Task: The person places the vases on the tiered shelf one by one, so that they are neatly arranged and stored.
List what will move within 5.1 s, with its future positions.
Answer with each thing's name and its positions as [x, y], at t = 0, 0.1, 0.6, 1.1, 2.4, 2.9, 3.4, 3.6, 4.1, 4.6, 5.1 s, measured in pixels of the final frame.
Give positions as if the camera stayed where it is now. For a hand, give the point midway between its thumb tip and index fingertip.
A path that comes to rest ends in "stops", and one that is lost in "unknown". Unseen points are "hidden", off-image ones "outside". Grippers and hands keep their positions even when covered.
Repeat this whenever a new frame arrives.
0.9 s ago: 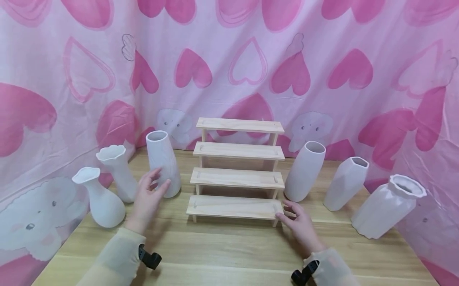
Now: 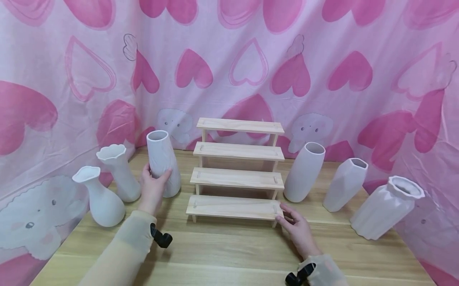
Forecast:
white textured tapered vase: [164, 164] [164, 164] [163, 163] [163, 163] [159, 171] [159, 171] [179, 169] [191, 169] [210, 171] [221, 174] [224, 175]
left hand: [160, 164] [161, 163] [161, 164] [162, 165] [157, 173] [160, 175] [181, 173] [193, 173] [211, 174] [222, 177] [226, 180]

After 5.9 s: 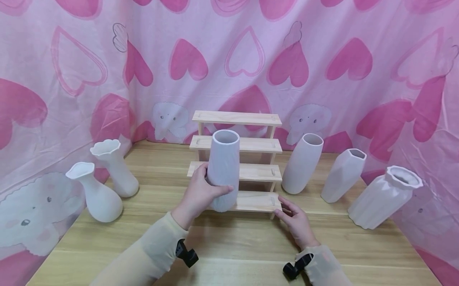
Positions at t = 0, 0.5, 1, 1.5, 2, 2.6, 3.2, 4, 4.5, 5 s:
left hand: [225, 175] [224, 176] [224, 176] [216, 177] [187, 188] [189, 199] stops

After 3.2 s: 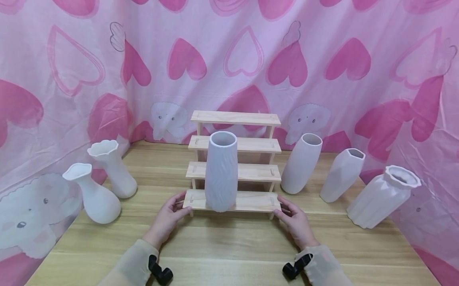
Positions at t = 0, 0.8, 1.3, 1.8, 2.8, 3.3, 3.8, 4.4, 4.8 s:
white smooth oval vase: [301, 164] [301, 164] [301, 164] [301, 164] [301, 165] [306, 167] [310, 170] [311, 169] [296, 166]
right hand: [277, 205] [297, 184] [307, 169] [304, 165] [303, 166] [308, 169] [311, 172] [309, 172] [294, 168]

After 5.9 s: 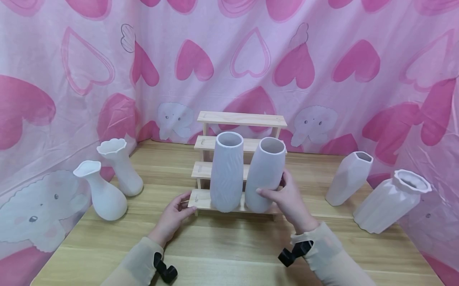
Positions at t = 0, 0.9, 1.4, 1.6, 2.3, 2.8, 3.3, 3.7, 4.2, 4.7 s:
right hand: [266, 177] [263, 177] [263, 177] [263, 178] [264, 178] [270, 177] [314, 164] [355, 163] [366, 172] [357, 173]

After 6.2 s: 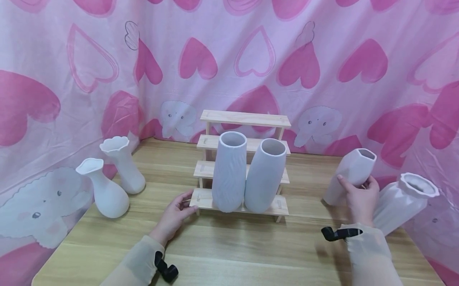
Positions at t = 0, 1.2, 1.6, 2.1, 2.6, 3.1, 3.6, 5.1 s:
white faceted vase: [350, 176] [308, 145] [294, 140] [280, 135] [273, 132] stops
right hand: [355, 173] [309, 143] [294, 140] [283, 139] [276, 140] [272, 139] [273, 141] [300, 169]

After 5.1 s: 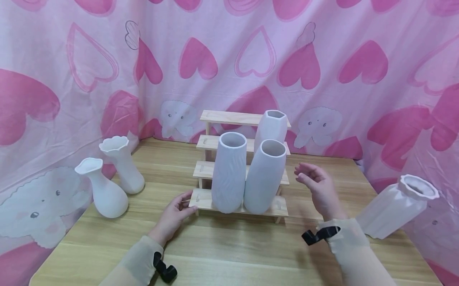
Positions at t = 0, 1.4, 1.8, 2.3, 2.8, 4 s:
right hand: [300, 170] [283, 206] stops

